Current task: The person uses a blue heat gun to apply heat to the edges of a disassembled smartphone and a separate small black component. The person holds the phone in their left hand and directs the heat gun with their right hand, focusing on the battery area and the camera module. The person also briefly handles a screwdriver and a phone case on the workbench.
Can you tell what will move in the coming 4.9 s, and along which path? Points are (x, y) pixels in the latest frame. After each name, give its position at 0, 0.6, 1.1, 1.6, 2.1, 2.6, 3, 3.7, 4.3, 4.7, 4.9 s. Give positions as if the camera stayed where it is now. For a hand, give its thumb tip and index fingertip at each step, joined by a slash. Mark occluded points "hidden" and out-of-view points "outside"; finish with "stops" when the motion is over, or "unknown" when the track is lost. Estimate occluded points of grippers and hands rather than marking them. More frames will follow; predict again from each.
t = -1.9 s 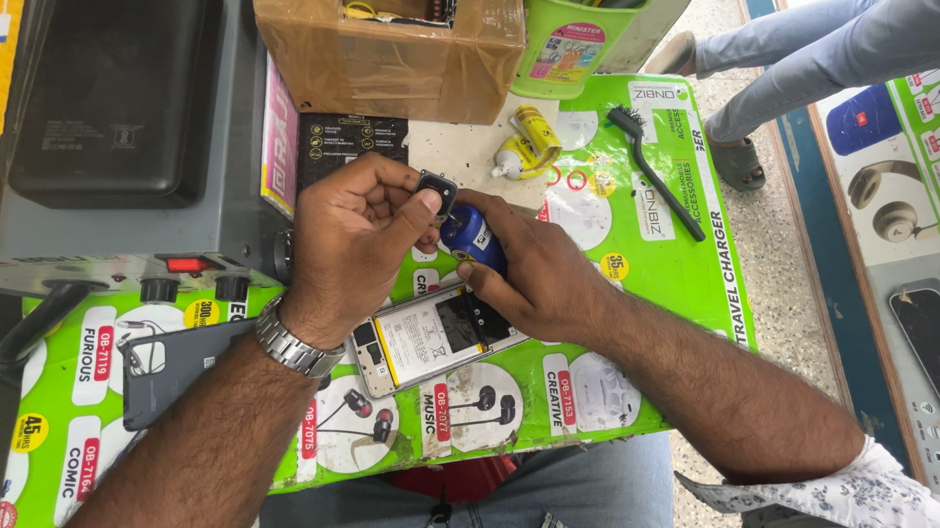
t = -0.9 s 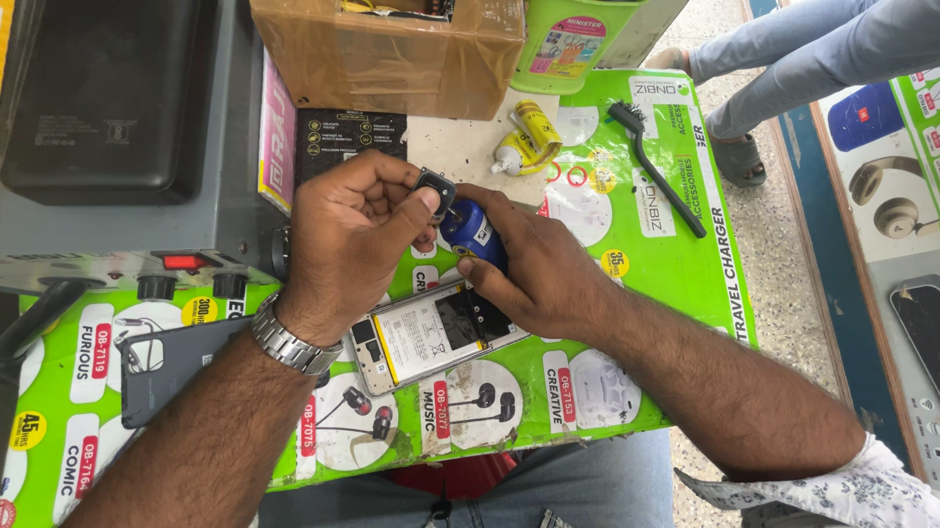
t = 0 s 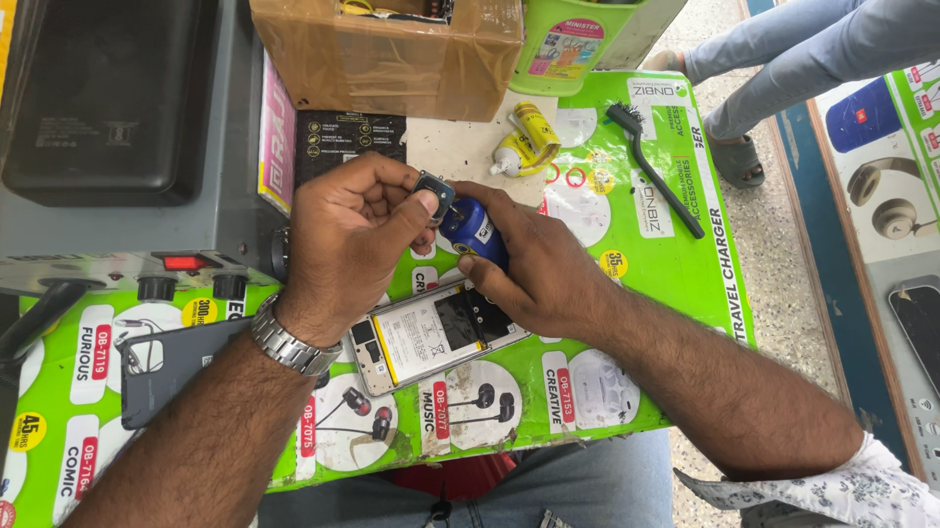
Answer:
blue handheld rotary tool: (476, 232) (476, 231) (476, 231) (499, 214) (478, 244) (476, 238) stops
small black camera cover: (435, 194) (434, 193) (432, 195) (417, 185) (429, 195) stops
left hand: (430, 198)/(425, 195) (430, 197)/(428, 196) (429, 199)/(426, 198) (414, 192)/(407, 185) (427, 201)/(432, 188) stops
right hand: (467, 265)/(460, 185) (469, 264)/(460, 186) (469, 263)/(460, 185) (482, 245)/(474, 166) (469, 277)/(457, 187) (470, 272)/(458, 182) stops

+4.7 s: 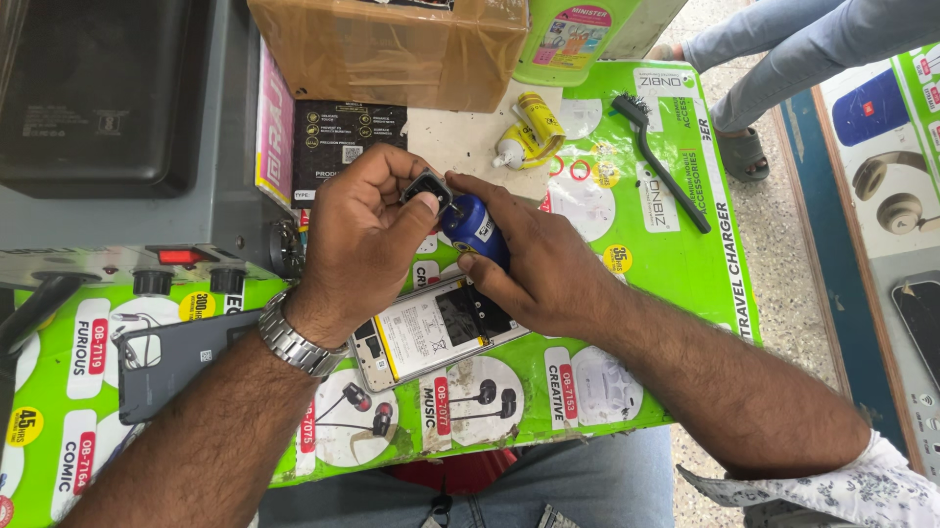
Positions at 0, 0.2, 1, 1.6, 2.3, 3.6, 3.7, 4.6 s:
blue handheld rotary tool: (476, 229) (476, 229) (477, 226) (477, 227) (471, 239) (472, 242) stops
small black camera cover: (427, 191) (427, 191) (430, 196) (429, 199) (424, 205) (422, 214) (422, 214) (417, 230)
left hand: (432, 199)/(434, 186) (431, 201)/(435, 188) (434, 208)/(439, 195) (435, 210)/(439, 197) (424, 206)/(430, 209) (418, 212)/(426, 217) (418, 212)/(427, 217) (409, 222)/(424, 239)
right hand: (468, 264)/(458, 173) (468, 264)/(458, 174) (470, 261)/(461, 173) (468, 263)/(459, 173) (464, 272)/(450, 181) (468, 276)/(451, 179) (467, 275)/(450, 178) (462, 286)/(452, 180)

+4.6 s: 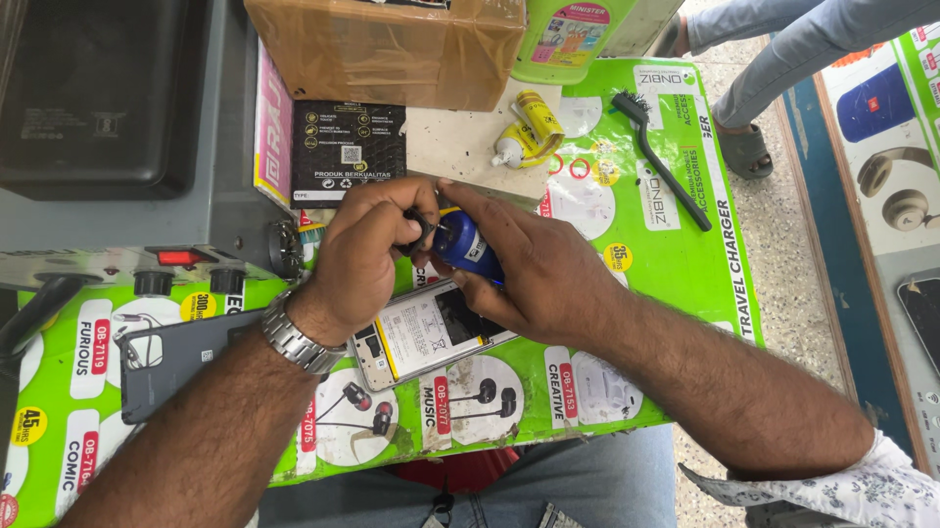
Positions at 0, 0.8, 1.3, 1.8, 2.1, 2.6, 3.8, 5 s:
blue handheld rotary tool: (468, 246) (462, 253) (464, 253) (463, 253) (464, 254) (520, 236) (547, 250) hidden
small black camera cover: (417, 230) (419, 237) (420, 235) (419, 236) (420, 236) (426, 179) (522, 167) (524, 302)
disassembled smartphone: (438, 327) (438, 327) (438, 327) (438, 327) (438, 327) (438, 327) (452, 320) (432, 273)
left hand: (409, 222)/(425, 239) (413, 223)/(419, 239) (413, 225)/(420, 239) (413, 225)/(418, 240) (414, 227)/(418, 239) (434, 188)/(440, 185) (476, 346)/(441, 264) (460, 266)/(447, 207)
right hand: (462, 286)/(452, 179) (455, 292)/(454, 180) (457, 291)/(455, 184) (457, 290)/(454, 185) (458, 290)/(456, 185) (516, 265)/(504, 201) (530, 168)/(526, 141) (538, 297)/(534, 290)

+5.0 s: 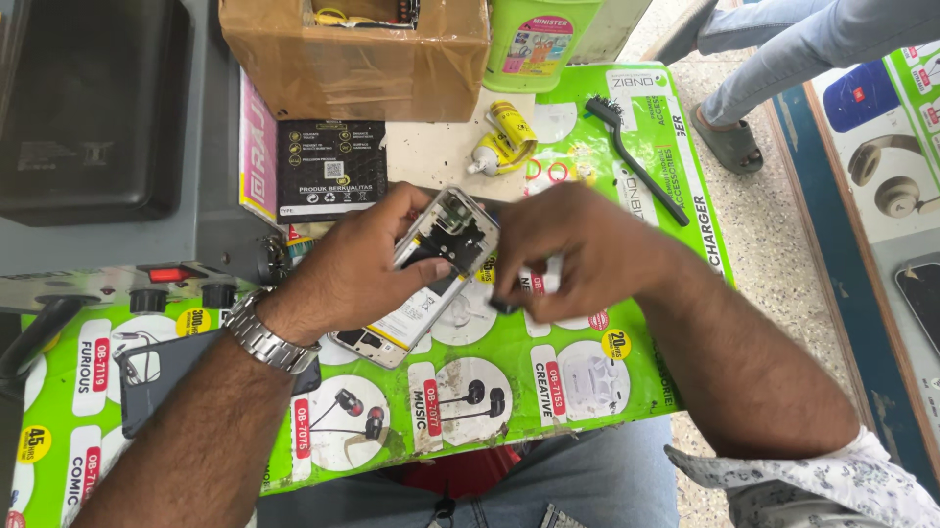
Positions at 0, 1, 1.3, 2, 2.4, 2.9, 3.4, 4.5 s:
blue handheld rotary tool: hidden (594, 115) (540, 160) (597, 145) (541, 191) (463, 238) (446, 258) (446, 265)
small black camera cover: (504, 302) (470, 328) stops
disassembled smartphone: (417, 279) (408, 267) (424, 289) (411, 219) (357, 246) (239, 171) (245, 184) (265, 201)
left hand: (445, 271)/(430, 214) (434, 254)/(428, 203) (422, 280)/(446, 216) (406, 457)/(358, 375) (451, 272)/(404, 142) (335, 212)/(321, 113) (272, 233)/(361, 149) (301, 260)/(384, 169)
right hand: (518, 297)/(513, 290) (553, 186)/(551, 150) (499, 227)/(504, 165) (545, 178)/(562, 123) (491, 220)/(509, 172) (462, 246)/(452, 231) (447, 283)/(436, 244) (442, 292)/(437, 248)

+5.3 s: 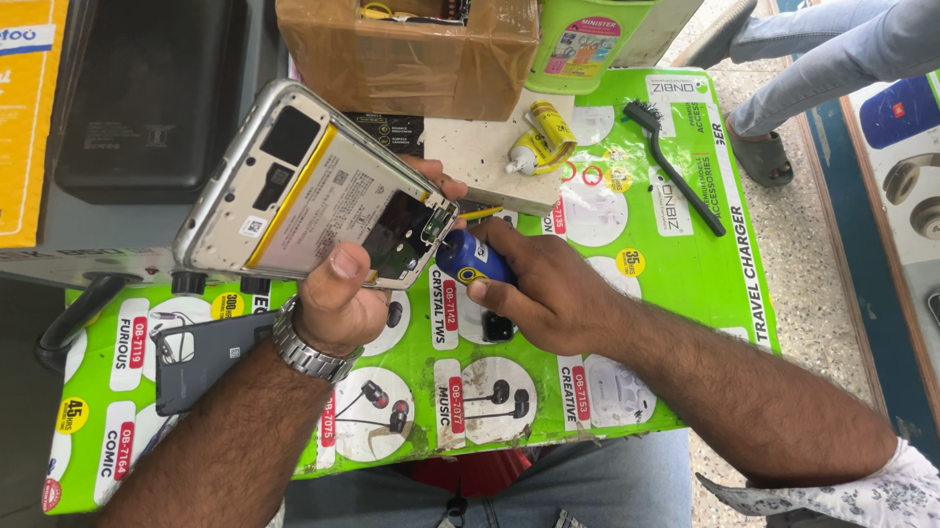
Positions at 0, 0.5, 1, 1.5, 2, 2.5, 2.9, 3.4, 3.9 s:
disassembled smartphone: (320, 192) (310, 186) (300, 179) (294, 173) (291, 169) (285, 169) stops
left hand: (354, 252)/(424, 167) (340, 251)/(422, 165) (322, 236)/(413, 161) (312, 230)/(410, 165) (307, 223)/(406, 164) (298, 221)/(399, 161) (291, 221)/(399, 164) (289, 219)/(397, 163) (280, 217)/(395, 161)

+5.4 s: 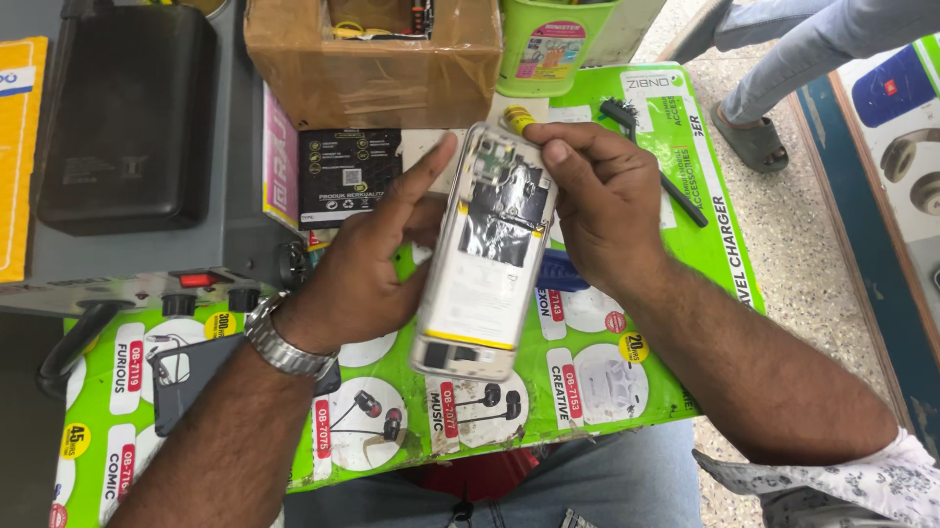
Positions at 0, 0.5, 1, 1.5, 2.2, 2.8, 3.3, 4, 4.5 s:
small black camera cover: (484, 331) (484, 331) (484, 331) (478, 330) (487, 204) (481, 221) (473, 247) (463, 263) (464, 258)
disassembled smartphone: (488, 252) (453, 252) (375, 178) (384, 189) (426, 229) (469, 258) (477, 264) (482, 272) (477, 280)
left hand: (458, 282)/(446, 144) (442, 242)/(443, 176) (371, 181)/(329, 116) (380, 190)/(345, 120) (417, 225)/(401, 161) (460, 274)/(453, 209) (466, 266)/(456, 235) (460, 269)/(444, 258) (454, 260)/(438, 251)
right hand: (553, 154)/(532, 139) (524, 171)/(527, 145) (493, 358)/(480, 313) (490, 355)/(471, 325) (500, 220)/(492, 199) (497, 227)/(512, 206) (491, 243)/(508, 220) (486, 275)/(502, 236) (487, 272)/(490, 231)

